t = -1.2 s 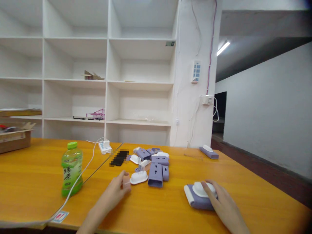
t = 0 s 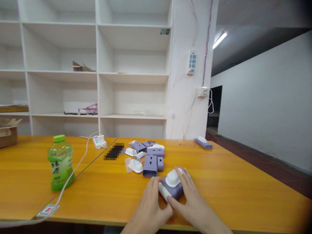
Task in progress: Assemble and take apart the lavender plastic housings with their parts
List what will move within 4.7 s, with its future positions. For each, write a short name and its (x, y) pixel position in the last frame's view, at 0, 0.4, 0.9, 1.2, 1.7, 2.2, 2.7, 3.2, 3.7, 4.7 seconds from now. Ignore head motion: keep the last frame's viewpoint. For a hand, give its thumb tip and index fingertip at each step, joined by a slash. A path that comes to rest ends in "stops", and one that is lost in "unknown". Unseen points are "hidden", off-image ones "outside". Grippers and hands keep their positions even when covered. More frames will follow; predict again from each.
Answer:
lavender housing body: (173, 188) (173, 187) (170, 188) (171, 187) (172, 187) (172, 184) (175, 181) (174, 185) (173, 190) (170, 201)
white oval brush head: (174, 177) (173, 176) (172, 176) (172, 176) (173, 176) (174, 175) (175, 172) (173, 176) (173, 180) (169, 190)
small white roller: (164, 192) (165, 192) (165, 192) (165, 193) (166, 195) (150, 193) (141, 185) (132, 178) (125, 171) (125, 171)
lavender end cap: hidden hidden hidden hidden hidden hidden (190, 182) (190, 185) (190, 187) (187, 193)
left hand: (166, 203)/(167, 185) (168, 201)/(167, 178) (171, 201)/(166, 176) (170, 199)/(166, 180) (169, 201)/(167, 180) (155, 203)/(156, 180) (136, 172)/(127, 157) (137, 169)/(131, 156) (160, 192)/(160, 175) (156, 202)/(158, 188)
right hand: (172, 195)/(177, 170) (174, 199)/(175, 169) (171, 201)/(174, 169) (174, 200)/(173, 169) (173, 201)/(173, 169) (169, 195)/(175, 167) (179, 187)/(183, 167) (183, 194)/(181, 172) (187, 200)/(181, 175) (186, 210)/(176, 180)

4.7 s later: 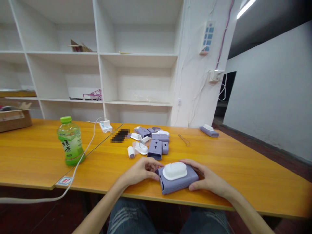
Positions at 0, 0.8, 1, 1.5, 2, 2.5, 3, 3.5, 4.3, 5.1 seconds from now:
lavender housing body: (175, 180) (174, 179) (175, 178) (174, 178) (175, 178) (175, 181) (170, 175) (168, 170) (170, 172) (169, 169)
white oval brush head: (175, 171) (174, 170) (174, 169) (174, 169) (174, 169) (174, 171) (170, 165) (167, 161) (169, 164) (169, 161)
lavender end cap: (192, 174) (192, 175) (192, 174) (192, 175) (192, 174) (192, 176) (188, 173) (185, 169) (188, 171) (188, 167)
left hand: (162, 180)/(164, 169) (159, 195)/(162, 166) (162, 197)/(164, 165) (162, 185)/(163, 167) (160, 179)/(163, 167) (162, 176)/(164, 172) (158, 202)/(162, 159) (165, 185)/(161, 155) (168, 187)/(163, 155) (168, 183)/(162, 154)
right hand: (191, 189)/(181, 162) (189, 188)/(181, 162) (189, 188)/(181, 161) (189, 188)/(181, 162) (189, 188)/(181, 161) (189, 190)/(181, 162) (183, 186)/(180, 161) (186, 161)/(190, 174) (185, 165)/(184, 173) (186, 160)/(184, 168)

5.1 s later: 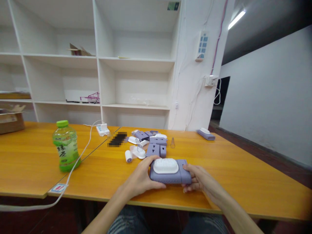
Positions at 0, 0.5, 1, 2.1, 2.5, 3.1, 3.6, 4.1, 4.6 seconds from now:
lavender housing body: (166, 174) (162, 171) (158, 172) (162, 174) stops
white oval brush head: (166, 166) (161, 163) stops
lavender end cap: (185, 172) (198, 167) (212, 166) (197, 179) (191, 178) (191, 178) (188, 185) (176, 174) (180, 178)
small lavender slotted plate: hidden hidden (197, 176) (174, 177) (144, 151) (139, 169) stops
metal coil spring: hidden (185, 168) (206, 173) (182, 176) (180, 161) (196, 156) (199, 158) (209, 157) (208, 154)
left hand: (165, 188)/(160, 159) (161, 183)/(156, 158) (155, 182)/(153, 158) (177, 171)/(176, 161) (151, 151)/(149, 145) (164, 164)/(164, 157) (186, 176)/(182, 164) (186, 179)/(170, 156) (189, 184)/(176, 163)
right hand: (183, 164)/(181, 172) (198, 159)/(197, 166) (212, 162)/(212, 161) (184, 176)/(182, 182) (182, 167)/(178, 165) (192, 153)/(194, 146) (203, 152)/(201, 141) (183, 173)/(178, 164) (182, 171)/(184, 176)

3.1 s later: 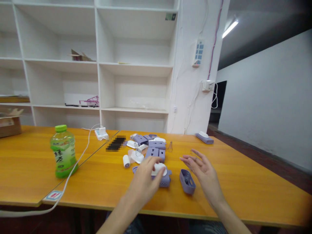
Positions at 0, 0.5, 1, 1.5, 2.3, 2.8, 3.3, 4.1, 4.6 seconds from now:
lavender housing body: (163, 179) (163, 179) (163, 179) (163, 179) (163, 179) (157, 178) (175, 190) (173, 193) (173, 188)
white oval brush head: (159, 169) (159, 169) (159, 169) (159, 169) (159, 169) (157, 169) (174, 180) (172, 179) (172, 177)
lavender end cap: (187, 181) (186, 190) (175, 178) (178, 183) (135, 161) (133, 164) (132, 168) stops
metal coil spring: (194, 161) (199, 162) (207, 162) (207, 159) (177, 163) (213, 202) stops
left hand: (163, 168)/(163, 161) (184, 180)/(180, 169) (185, 184)/(169, 160) (187, 189)/(175, 167) (136, 163)/(135, 161) (149, 176)/(151, 161) (180, 218)/(162, 163) (176, 198)/(166, 166) (179, 215)/(169, 164)
right hand: (191, 157)/(193, 150) (200, 157)/(199, 145) (181, 177)/(177, 169) (181, 175)/(183, 180) (183, 168)/(184, 165) (170, 177)/(172, 165) (175, 196)/(176, 164) (174, 190)/(171, 166) (180, 209)/(175, 165)

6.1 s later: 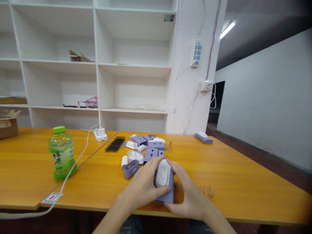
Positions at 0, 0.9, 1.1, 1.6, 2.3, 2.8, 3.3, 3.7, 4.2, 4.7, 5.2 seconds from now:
lavender housing body: (166, 185) (168, 169) (168, 169) (167, 172) (170, 171) (176, 163) (177, 166) (179, 165) stops
white oval brush head: (163, 174) (164, 171) (164, 171) (156, 169) (158, 170) (159, 169) (167, 174) (158, 174) (158, 174) (158, 174) hidden
metal coil spring: (202, 191) (202, 191) (202, 191) (202, 191) (202, 191) (202, 191) (202, 191) (216, 202) (179, 144) (170, 148) (170, 148)
left hand: (167, 191)/(167, 159) (169, 175)/(161, 162) (169, 176)/(162, 166) (161, 169)/(159, 161) (163, 169)/(161, 163) (162, 174)/(158, 157) (175, 192)/(178, 177) (224, 221)/(217, 197) (178, 151)/(179, 146) (184, 188)/(180, 162) (187, 178)/(179, 156)
right hand: (171, 201)/(169, 163) (168, 191)/(164, 168) (168, 191)/(164, 168) (166, 190)/(175, 159) (168, 181)/(171, 158) (181, 163)/(183, 154) (185, 163)/(188, 156) (219, 155)/(216, 148) (238, 148)/(238, 144) (196, 164)/(196, 157) (183, 173)/(181, 158)

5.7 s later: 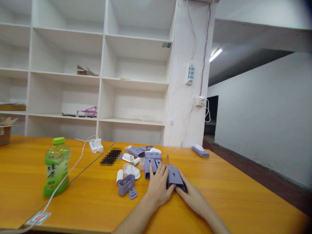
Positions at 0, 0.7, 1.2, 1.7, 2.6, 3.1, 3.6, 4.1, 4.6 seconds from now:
lavender housing body: (175, 177) (175, 176) (183, 191) (190, 192) (186, 188) (186, 188) (187, 187) (189, 184) (188, 186)
white oval brush head: hidden (162, 183) (157, 185) stops
lavender end cap: (126, 185) (126, 185) (126, 185) (126, 185) (126, 185) (134, 178) (135, 175) stops
small lavender slotted plate: (133, 193) (133, 193) (133, 193) (133, 193) (140, 198) (135, 192) (135, 192) (129, 195) (129, 195)
left hand: (177, 186)/(171, 170) (166, 191)/(167, 173) (157, 191)/(158, 187) (158, 193)/(157, 179) (141, 214)/(143, 193) (134, 196)/(136, 186) (134, 194)/(140, 176) (122, 176)/(124, 169) (128, 190)/(130, 180)
right hand: (179, 186)/(179, 169) (183, 182)/(178, 174) (196, 192)/(187, 184) (200, 185)/(194, 180) (186, 194)/(186, 179) (186, 194)/(185, 179) (187, 191)/(188, 179) (188, 188)/(190, 177) (187, 189)/(188, 178)

